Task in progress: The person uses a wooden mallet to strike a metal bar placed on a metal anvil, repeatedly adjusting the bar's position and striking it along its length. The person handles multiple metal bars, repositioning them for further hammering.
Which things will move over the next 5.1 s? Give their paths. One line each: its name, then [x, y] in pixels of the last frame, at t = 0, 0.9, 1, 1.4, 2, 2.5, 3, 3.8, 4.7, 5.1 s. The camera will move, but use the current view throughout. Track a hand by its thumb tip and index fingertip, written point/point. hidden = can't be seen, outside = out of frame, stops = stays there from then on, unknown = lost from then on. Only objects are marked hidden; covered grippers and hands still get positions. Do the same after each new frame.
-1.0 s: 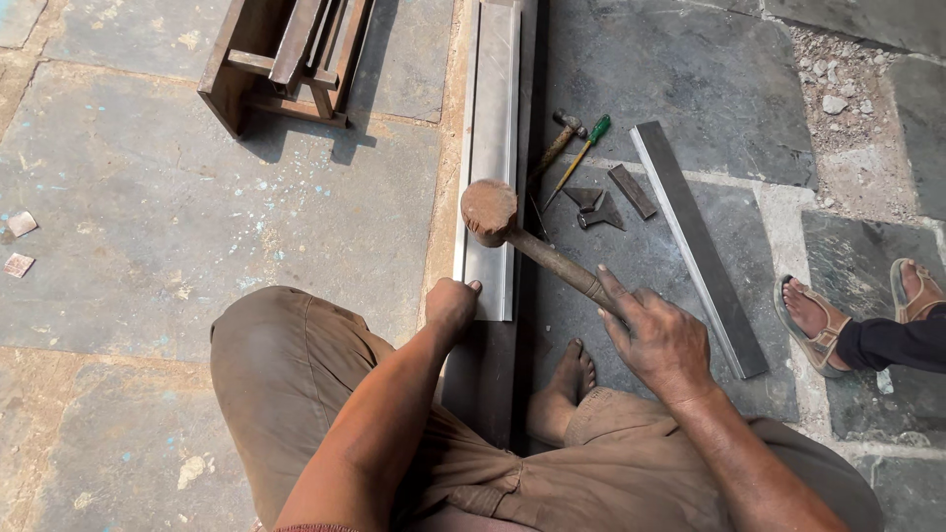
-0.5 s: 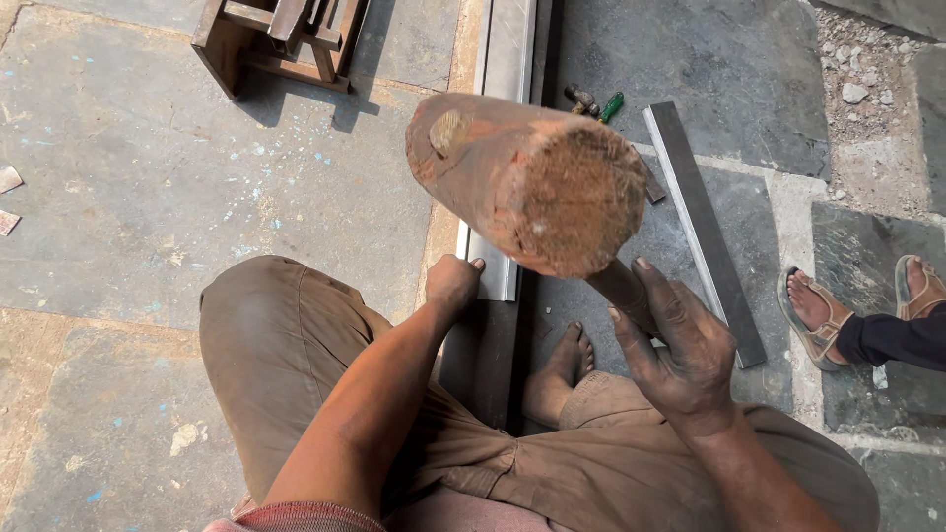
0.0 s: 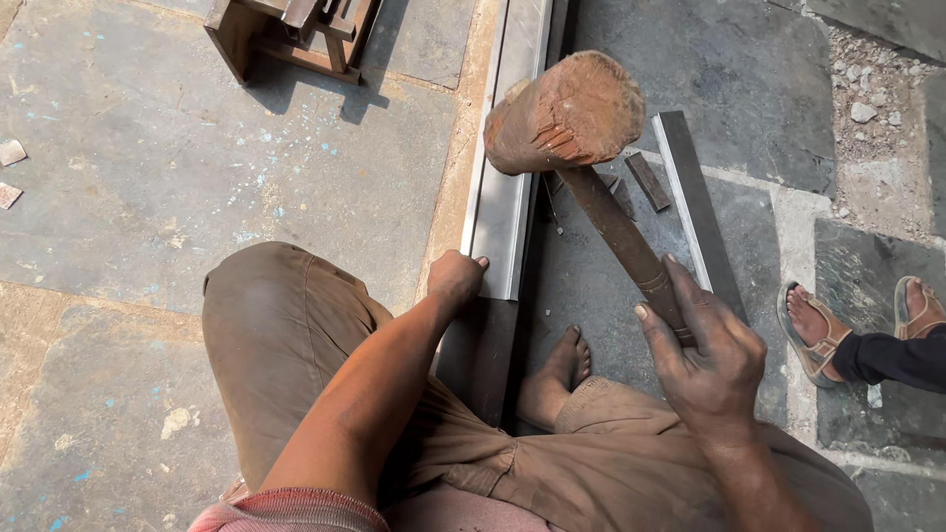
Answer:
wooden mallet: [584, 180] [547, 259] [540, 267] [654, 157] [599, 80] [535, 161] [663, 34] [582, 37] outside outside
wide silver sheet-metal channel: [503, 185] [514, 123] [511, 122] [501, 129] [504, 138] [508, 129] [507, 152] [513, 152] [506, 134] [507, 139]
left hand: [486, 260]/[463, 271] [487, 256]/[461, 265] [487, 256]/[462, 264] [483, 234]/[455, 239] [482, 236]/[465, 236] [490, 203]/[472, 214] [496, 170]/[476, 185] [507, 115]/[487, 130] [546, 132]/[518, 105] [550, 133]/[518, 104]
right hand: [642, 315]/[672, 265] [622, 342]/[627, 295] [619, 343]/[619, 296] [669, 289]/[722, 238] [635, 214]/[668, 169] [605, 235]/[613, 182] [660, 136]/[710, 73] [619, 113]/[644, 64] [608, 85]/[627, 43] [692, 14]/outside

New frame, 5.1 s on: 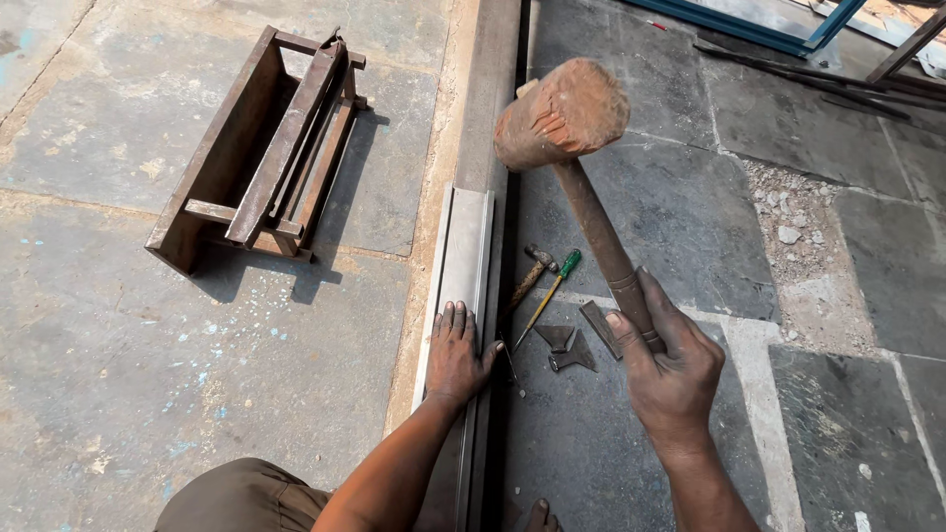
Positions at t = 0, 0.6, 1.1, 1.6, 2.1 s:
wooden mallet: [573, 180] [506, 187] [518, 204] [565, 252] [507, 353]
wide silver sheet-metal channel: [457, 347] [456, 327] [455, 331] [454, 353] [463, 356]
left hand: [499, 342]/[465, 309] [498, 336]/[467, 306] [497, 335]/[465, 306] [498, 357]/[461, 329] [502, 438]/[462, 395]
right hand: [612, 317]/[646, 273] [542, 263]/[556, 228] [553, 302]/[573, 260] [625, 409]/[652, 356] [573, 448]/[586, 408]

